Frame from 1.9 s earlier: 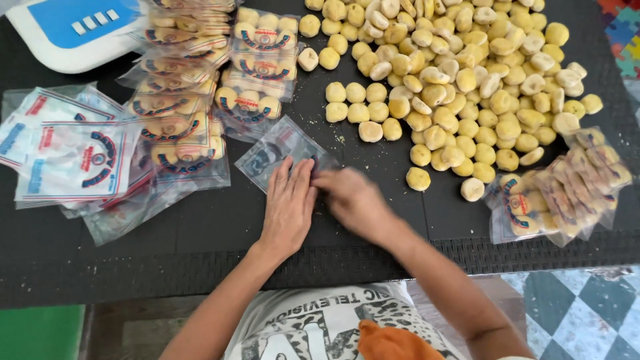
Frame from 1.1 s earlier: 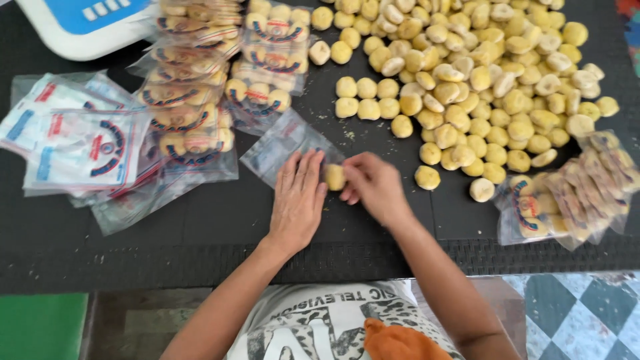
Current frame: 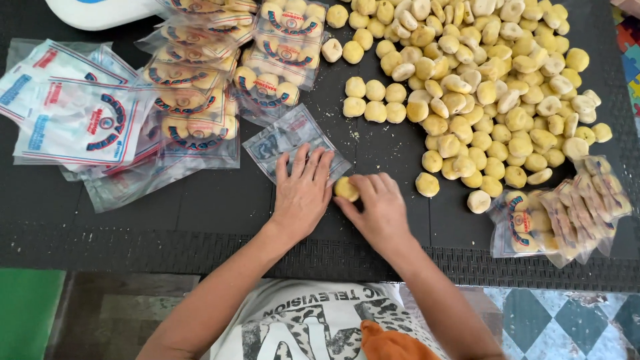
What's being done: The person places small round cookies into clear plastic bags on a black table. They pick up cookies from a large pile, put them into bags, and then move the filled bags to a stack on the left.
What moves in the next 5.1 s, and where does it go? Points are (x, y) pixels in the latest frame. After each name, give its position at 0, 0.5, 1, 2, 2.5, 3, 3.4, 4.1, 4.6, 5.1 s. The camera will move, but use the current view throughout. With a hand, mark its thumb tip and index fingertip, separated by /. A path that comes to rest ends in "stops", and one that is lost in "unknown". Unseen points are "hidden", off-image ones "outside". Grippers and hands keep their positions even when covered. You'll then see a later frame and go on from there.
clear printed plastic bag: (294, 149) (282, 143) (285, 153) (310, 156) (308, 160) (293, 165) (299, 151) (298, 150) (299, 148) (298, 153)
round yellow cookie: hidden hidden hidden (311, 153) (309, 138) (284, 148) (290, 132) (286, 132) (286, 134) (285, 138)
round yellow cookie: (346, 188) (327, 172) (329, 166) (333, 154) (331, 141) (305, 142) (310, 125) (304, 123) (303, 121) (304, 128)
round yellow cookie: hidden hidden hidden (289, 155) (286, 135) (263, 156) (270, 144) (270, 147) stops
round yellow cookie: (353, 107) (353, 107) (353, 107) (353, 107) (353, 107) (353, 107) (353, 107) (353, 107) (353, 107) (346, 138)
left hand: (330, 178)/(331, 152) (317, 177)/(326, 155) (326, 179)/(325, 153) (285, 173)/(288, 168) (277, 168)/(281, 150) (292, 194)/(305, 169) (316, 184)/(320, 157) (320, 176)/(321, 153) (328, 177)/(326, 152) (311, 182)/(325, 159)
right hand: (342, 195)/(352, 178) (322, 179)/(332, 157) (324, 186)/(328, 185) (335, 179)/(332, 170) (333, 184)/(324, 151) (344, 133)/(348, 112) (346, 112)/(356, 99) (362, 111)/(366, 111) (368, 123)/(369, 126) (356, 131)/(360, 115)

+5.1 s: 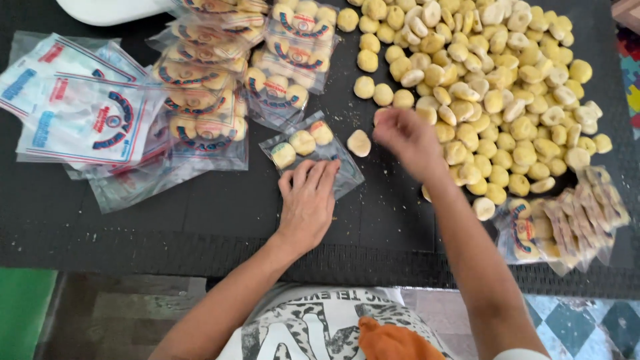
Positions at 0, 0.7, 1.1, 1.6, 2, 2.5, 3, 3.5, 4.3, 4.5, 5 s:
clear printed plastic bag: (312, 157) (313, 160) (308, 158) (309, 160) (313, 160) (308, 160) (303, 156) (304, 155) (344, 162) (346, 159) (341, 156)
round yellow cookie: (302, 142) (303, 146) (300, 146) (300, 148) (302, 146) (301, 146) (299, 145) (299, 143) (347, 142) (347, 138) (342, 138)
round yellow cookie: (321, 133) (322, 136) (319, 135) (320, 137) (323, 136) (321, 138) (319, 134) (318, 134) (367, 144) (367, 139) (363, 137)
round yellow cookie: (283, 154) (284, 158) (282, 158) (282, 161) (283, 158) (281, 158) (278, 158) (278, 156) (323, 146) stops
round yellow cookie: (359, 143) (337, 110) (361, 196) (340, 185) hidden hidden hidden hidden hidden hidden hidden
round yellow cookie: (385, 117) (385, 117) (385, 117) (382, 120) (380, 122) (368, 169) (346, 181) (338, 168) (371, 179) (369, 174) (368, 171)
left hand: (323, 186)/(339, 163) (329, 188)/(339, 171) (337, 185)/(338, 167) (348, 192)/(347, 160) (338, 189)/(345, 163) (337, 187)/(340, 171) (334, 187)/(339, 177) (334, 187)/(342, 165) (367, 191)/(372, 163) (356, 193)/(362, 157) (342, 183)/(352, 153)
right hand: (369, 136)/(373, 120) (331, 125)/(340, 100) (348, 197)/(366, 182) (381, 138)/(389, 113) (373, 134)/(378, 111) (354, 185)/(370, 157) (339, 194)/(349, 170) (337, 178)/(339, 161) (379, 195)/(380, 197) (376, 193)/(380, 189) (364, 183)/(373, 168)

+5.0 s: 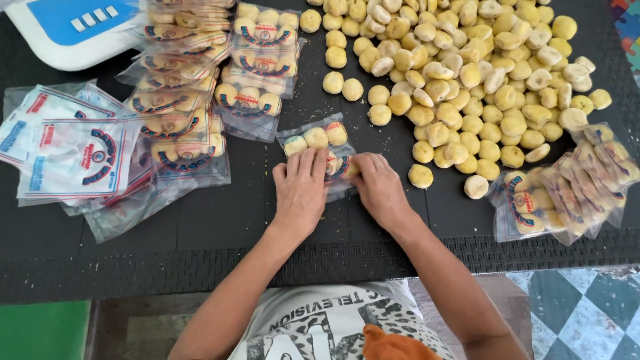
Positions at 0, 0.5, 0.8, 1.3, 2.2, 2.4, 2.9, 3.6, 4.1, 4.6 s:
clear printed plastic bag: (318, 156) (315, 154) (314, 154) (313, 153) (311, 151) (310, 152) (309, 148) (281, 1) (269, 3) (269, 3)
clear printed plastic bag: (78, 159) (78, 159) (78, 159) (78, 159) (78, 159) (78, 159) (78, 159) (79, 158) (60, 162) (70, 167)
round yellow cookie: (316, 138) (310, 138) (311, 133) (310, 132) (306, 130) (305, 129) (306, 134) hidden hidden hidden
round yellow cookie: (295, 146) (291, 148) (290, 142) (289, 139) (285, 138) (284, 136) (284, 140) hidden hidden hidden
round yellow cookie: (348, 167) (350, 164) (347, 158) (337, 151) hidden hidden (331, 152) hidden hidden hidden
left hand: (323, 182)/(325, 151) (347, 170)/(346, 149) (341, 171)/(339, 147) (324, 181)/(323, 152) (290, 196)/(290, 195) (292, 197)/(289, 196) (289, 187)/(286, 188) (104, 176)/(69, 153) (109, 171)/(99, 174) (103, 163)/(89, 154)
right hand: (347, 179)/(353, 162) (355, 172)/(358, 175) (353, 178)/(354, 181) (352, 180)/(348, 179) (289, 172)/(294, 158) (295, 168)/(298, 157) (303, 203)/(296, 175) outside (265, 41)/(246, 33) (326, 151)/(321, 145)

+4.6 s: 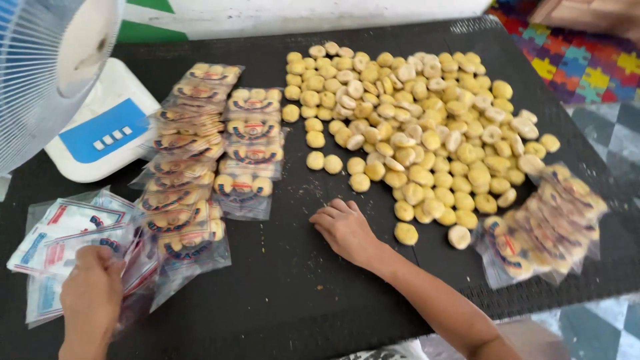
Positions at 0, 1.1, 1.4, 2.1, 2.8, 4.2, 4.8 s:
clear printed plastic bag: (85, 270) (306, 211) (275, 213) (285, 222) (269, 222) (278, 234) (285, 227)
round yellow cookie: (333, 164) (333, 164) (333, 164) (333, 164) (333, 164) (321, 245) (310, 234)
round yellow cookie: hidden hidden hidden hidden hidden (344, 204) (350, 225)
left hand: (116, 263)/(104, 256) (320, 227)/(310, 231) (272, 217)/(267, 232) (305, 260)/(312, 233) (296, 248)/(291, 224) (319, 262)/(316, 239) (309, 247)/(308, 227)
right hand: (316, 226)/(311, 221) (331, 209)/(326, 213) (315, 227)/(310, 217) (314, 177)/(313, 157) (302, 151)/(306, 138) (322, 253)/(322, 236) (337, 229)/(331, 209)

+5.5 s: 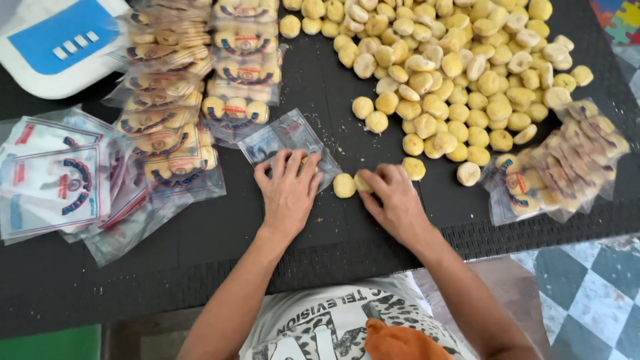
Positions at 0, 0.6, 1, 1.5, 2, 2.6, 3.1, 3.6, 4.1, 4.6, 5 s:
clear printed plastic bag: (288, 152) (287, 152) (280, 151) (273, 150) (285, 153) (286, 158) (292, 153) (292, 149) (293, 150) (300, 155) (299, 151)
round yellow cookie: hidden hidden hidden hidden hidden (262, 147) (264, 156) (272, 154) (270, 159) (274, 158) (275, 155)
round yellow cookie: hidden hidden hidden hidden (292, 164) (280, 139) (279, 142) (288, 140) stops
round yellow cookie: (344, 185) (349, 183) (326, 172) (305, 156) (313, 162) (302, 135) (298, 130) (308, 132) stops
round yellow cookie: (364, 181) (385, 142) (385, 142) (385, 142) (385, 142) (385, 142) (382, 141) (326, 184) hidden hidden hidden
round yellow cookie: (363, 107) (363, 107) (363, 107) (363, 107) (363, 107) (363, 107) (363, 107) (363, 107) (363, 107) (363, 107) (342, 159)
round yellow cookie: (376, 122) (376, 122) (376, 122) (376, 122) (376, 122) (376, 122) (376, 122) (376, 122) (376, 122) (365, 133) (343, 179)
left hand: (318, 172)/(318, 157) (314, 175)/(315, 156) (307, 175)/(311, 154) (290, 167)/(294, 146) (281, 177)/(285, 165) (262, 176)/(269, 161) (302, 182)/(309, 160) (314, 171)/(314, 149) (314, 174)/(317, 152) (311, 176)/(322, 155) (322, 174)/(322, 158)
right hand: (362, 192)/(360, 173) (344, 194)/(350, 172) (319, 191)/(332, 163) (308, 168)/(314, 167) (322, 176)/(321, 176) (324, 182)/(309, 151) (369, 151)/(386, 129) (322, 196)/(325, 180) (358, 168)/(347, 161) (359, 141)/(371, 125) (338, 187)/(352, 183)

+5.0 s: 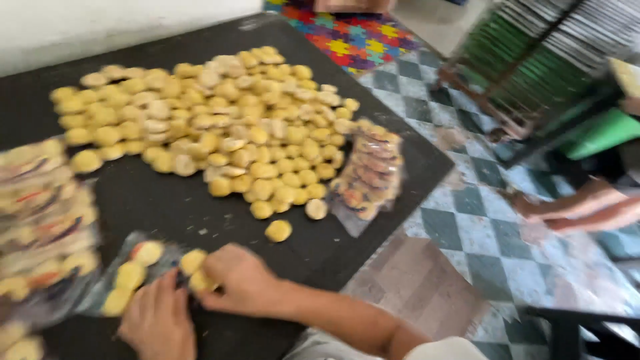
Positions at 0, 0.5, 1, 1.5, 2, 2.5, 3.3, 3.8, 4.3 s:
clear printed plastic bag: (145, 280) (138, 284) (125, 292) (121, 283) (128, 280) (123, 281) (135, 286) (142, 273) (142, 281)
round yellow cookie: (116, 301) (108, 303) (99, 311) (93, 298) (99, 294) (89, 291) (95, 293) (101, 273) (97, 282)
round yellow cookie: (130, 275) (120, 279) (109, 288) (107, 274) (112, 271) (106, 268) (115, 271) (124, 255) (121, 263)
round yellow cookie: (147, 253) (137, 258) (127, 266) (127, 255) (131, 250) (128, 250) (139, 256) (148, 242) (146, 250)
round yellow cookie: (194, 262) (189, 307) (181, 309) (166, 300) (152, 291) (138, 282) stops
round yellow cookie: (203, 281) (213, 311) (174, 288) (170, 279) (165, 272) (161, 265) stops
left hand: (183, 286)/(177, 271) (169, 301)/(164, 272) (161, 308)/(150, 287) (149, 312)/(138, 293) (155, 309)/(131, 289) (151, 306)/(147, 294) (147, 311)/(143, 304) (176, 258)/(166, 253) (126, 314)/(126, 309)
right hand: (203, 291)/(216, 279) (218, 320)/(213, 302) (188, 325)/(164, 285) (164, 299)/(157, 276) (156, 298)/(154, 267) (181, 269)/(176, 270) (194, 275)/(179, 272) (199, 277)/(186, 280) (200, 279)/(178, 273)

